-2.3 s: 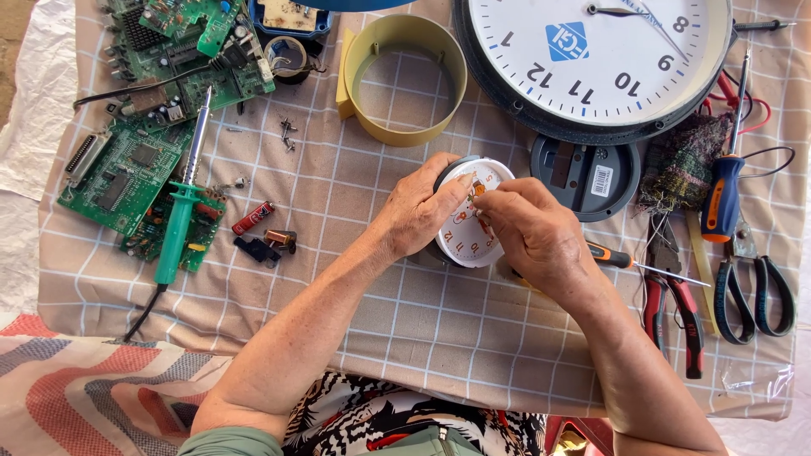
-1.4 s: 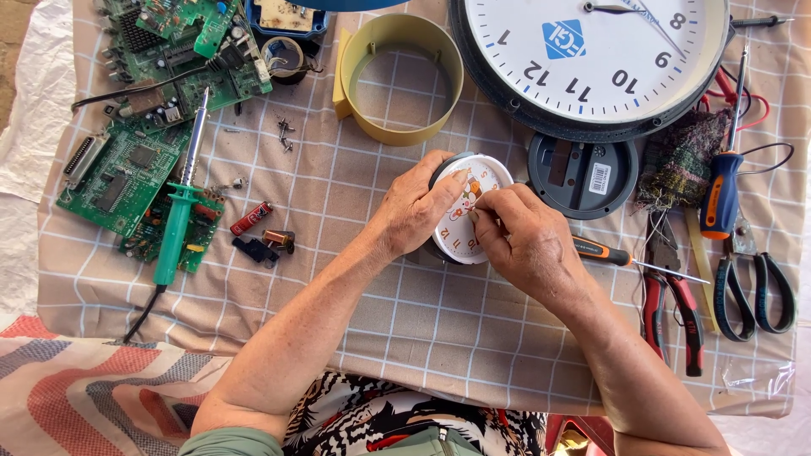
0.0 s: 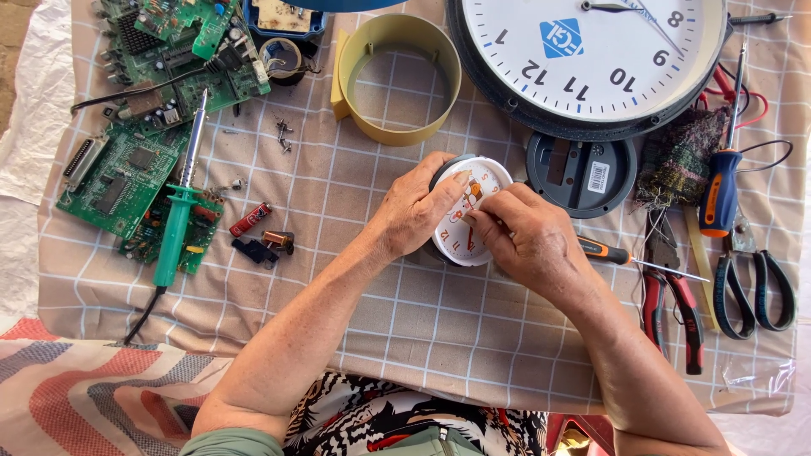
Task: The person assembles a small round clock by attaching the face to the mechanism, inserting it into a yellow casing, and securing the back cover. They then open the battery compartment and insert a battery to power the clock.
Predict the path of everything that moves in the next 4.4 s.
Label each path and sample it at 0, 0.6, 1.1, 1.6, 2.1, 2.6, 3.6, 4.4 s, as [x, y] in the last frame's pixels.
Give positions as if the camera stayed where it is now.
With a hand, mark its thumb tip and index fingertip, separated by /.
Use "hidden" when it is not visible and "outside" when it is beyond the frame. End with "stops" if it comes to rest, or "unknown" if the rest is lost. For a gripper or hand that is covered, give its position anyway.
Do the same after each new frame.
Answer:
small round clock with white cartoon face: [470, 209] [470, 209] [469, 209] [470, 209] [471, 208] [473, 211] [462, 207] [334, 103]
left hand: [465, 173]/[465, 167] [466, 172]/[465, 166] [464, 172]/[463, 167] [466, 173]/[465, 168] [461, 162]/[465, 167] [462, 167]/[469, 172] [442, 152]/[461, 168] [241, 110]/[288, 84]
right hand: [476, 212]/[481, 217] [481, 208]/[475, 204] [477, 207]/[477, 210] [481, 208]/[472, 206] [476, 210]/[476, 205] [485, 212]/[474, 212] [502, 182]/[505, 173] [440, 164]/[453, 122]

